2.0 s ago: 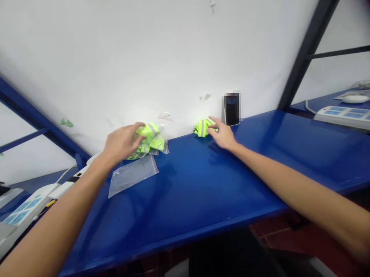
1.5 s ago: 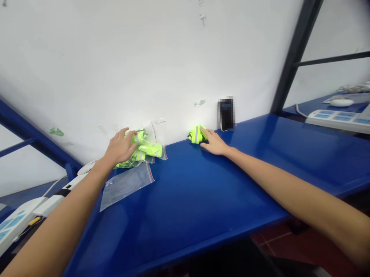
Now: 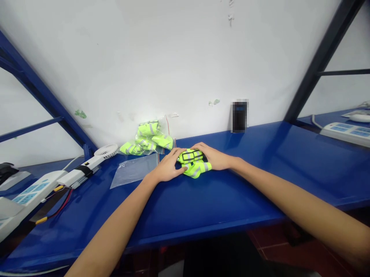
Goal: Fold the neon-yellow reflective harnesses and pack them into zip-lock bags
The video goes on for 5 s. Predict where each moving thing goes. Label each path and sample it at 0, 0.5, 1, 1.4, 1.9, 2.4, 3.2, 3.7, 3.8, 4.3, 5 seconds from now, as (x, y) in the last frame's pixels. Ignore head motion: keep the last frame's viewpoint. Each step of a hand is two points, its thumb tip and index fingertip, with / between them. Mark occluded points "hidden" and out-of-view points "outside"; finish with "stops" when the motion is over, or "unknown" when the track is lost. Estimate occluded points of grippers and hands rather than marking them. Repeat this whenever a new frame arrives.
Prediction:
neon-yellow reflective harness: (194, 162) (187, 165) (187, 173) (188, 183) (201, 193) (200, 194) (200, 195) stops
left hand: (187, 166)/(188, 150) (185, 162)/(181, 140) (184, 163)/(188, 144) (183, 164)/(189, 153) (178, 148)/(176, 142) (181, 152)/(179, 138) (183, 149)/(180, 142) (186, 158)/(188, 146) (188, 158)/(188, 146) (189, 154)/(186, 145) (192, 156)/(186, 145)
right hand: (198, 167)/(189, 151) (196, 160)/(191, 150) (197, 148)/(198, 152) (199, 147)/(193, 146) (198, 162)/(188, 141) (195, 147)/(194, 144) (197, 153)/(194, 135) (196, 149)/(192, 148) (196, 149)/(192, 148) (192, 156)/(189, 150) (196, 155)/(200, 159)

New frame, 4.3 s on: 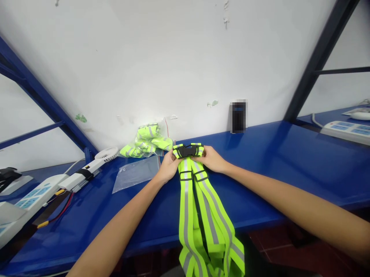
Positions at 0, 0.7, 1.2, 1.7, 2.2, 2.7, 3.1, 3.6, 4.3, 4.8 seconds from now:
right hand: (191, 158)/(189, 152) (196, 156)/(199, 161) (196, 156)/(195, 159) (192, 156)/(188, 150) (188, 159)/(187, 149) (190, 154)/(187, 150) (191, 153)/(188, 149) (189, 155)/(191, 151) (192, 149)/(188, 149) (193, 154)/(193, 138)

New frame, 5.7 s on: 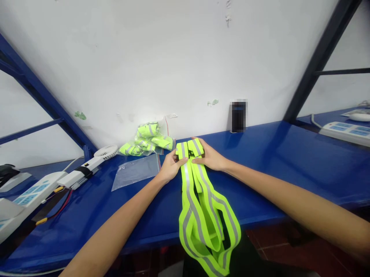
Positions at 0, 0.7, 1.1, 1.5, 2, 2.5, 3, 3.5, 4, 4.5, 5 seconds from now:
neon-yellow reflective harness: (202, 197) (204, 197) (202, 197) (201, 197) (198, 197) (198, 198) (200, 196) (199, 198) (202, 198) (195, 191) (195, 187)
right hand: (192, 162)/(191, 139) (195, 161)/(189, 141) (195, 160)/(190, 140) (194, 160)/(191, 140) (194, 155)/(189, 143) (193, 156)/(188, 144) (194, 162)/(187, 140) (195, 144)/(188, 145) (197, 158)/(189, 149) (196, 161)/(192, 138) (195, 159)/(192, 144)

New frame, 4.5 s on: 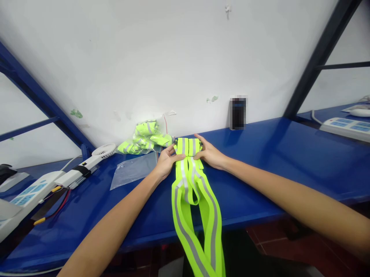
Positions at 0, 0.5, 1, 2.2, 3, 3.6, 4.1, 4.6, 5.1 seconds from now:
neon-yellow reflective harness: (194, 189) (193, 184) (192, 184) (199, 178) (197, 179) (195, 179) (194, 179) (196, 180) (192, 181)
left hand: (186, 156)/(182, 144) (187, 156)/(181, 143) (184, 155)/(177, 146) (188, 156)/(172, 133) (184, 154)/(178, 143) stops
right hand: (194, 158)/(191, 135) (193, 157)/(190, 142) (191, 147)/(188, 144) (190, 154)/(191, 141) (192, 157)/(188, 140) (191, 158)/(188, 139) (190, 157)/(189, 141) (188, 159)/(189, 138) (187, 158)/(189, 136)

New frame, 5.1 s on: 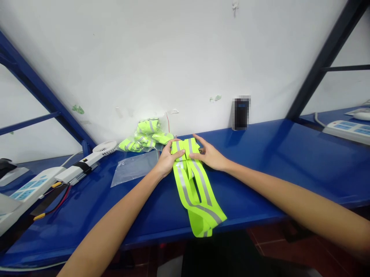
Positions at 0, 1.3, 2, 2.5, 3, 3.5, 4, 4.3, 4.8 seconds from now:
neon-yellow reflective harness: (194, 180) (195, 165) (197, 169) (197, 166) (191, 162) (191, 155) (192, 155) (192, 156) (187, 152)
left hand: (187, 151)/(181, 141) (186, 151)/(179, 150) (192, 157)/(189, 150) (184, 147)/(187, 146) (185, 152)/(182, 142) (187, 154)/(183, 141) (189, 154)/(187, 143) (190, 154)/(187, 141) (186, 154)/(180, 143)
right hand: (189, 157)/(191, 135) (196, 143)/(195, 138) (194, 150)/(194, 137) (198, 155)/(194, 143) (196, 146)/(191, 138) (197, 153)/(194, 136) (200, 157)/(195, 143) (199, 159)/(194, 143) (193, 149)/(190, 139)

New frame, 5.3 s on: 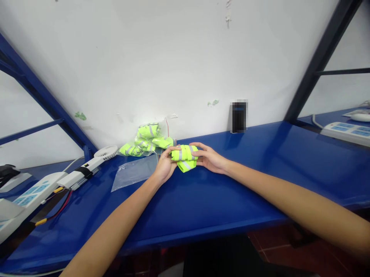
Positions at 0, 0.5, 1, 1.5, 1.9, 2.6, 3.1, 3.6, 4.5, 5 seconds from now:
neon-yellow reflective harness: (185, 156) (187, 154) (186, 153) (189, 152) (193, 147) (193, 152) (194, 152) (194, 150) (193, 157) (193, 156)
empty clear zip-lock bag: (135, 172) (135, 172) (135, 172) (135, 172) (135, 172) (142, 173) (155, 172) (162, 171) (158, 165) (162, 164)
left hand: (181, 158)/(178, 149) (183, 153)/(175, 140) (184, 155)/(181, 146) (188, 157)/(181, 142) (188, 155)/(179, 137) (164, 174)/(164, 156) (178, 176)/(174, 165) (189, 178)/(183, 172) (189, 174)/(182, 165) (187, 174)/(189, 148)
right hand: (192, 152)/(190, 146) (194, 159)/(192, 144) (195, 160)/(188, 148) (191, 160)/(190, 145) (193, 155)/(195, 142) (195, 156)/(196, 141) (195, 155)/(197, 142) (195, 154)/(198, 141) (194, 159)/(193, 144) (193, 156)/(195, 143)

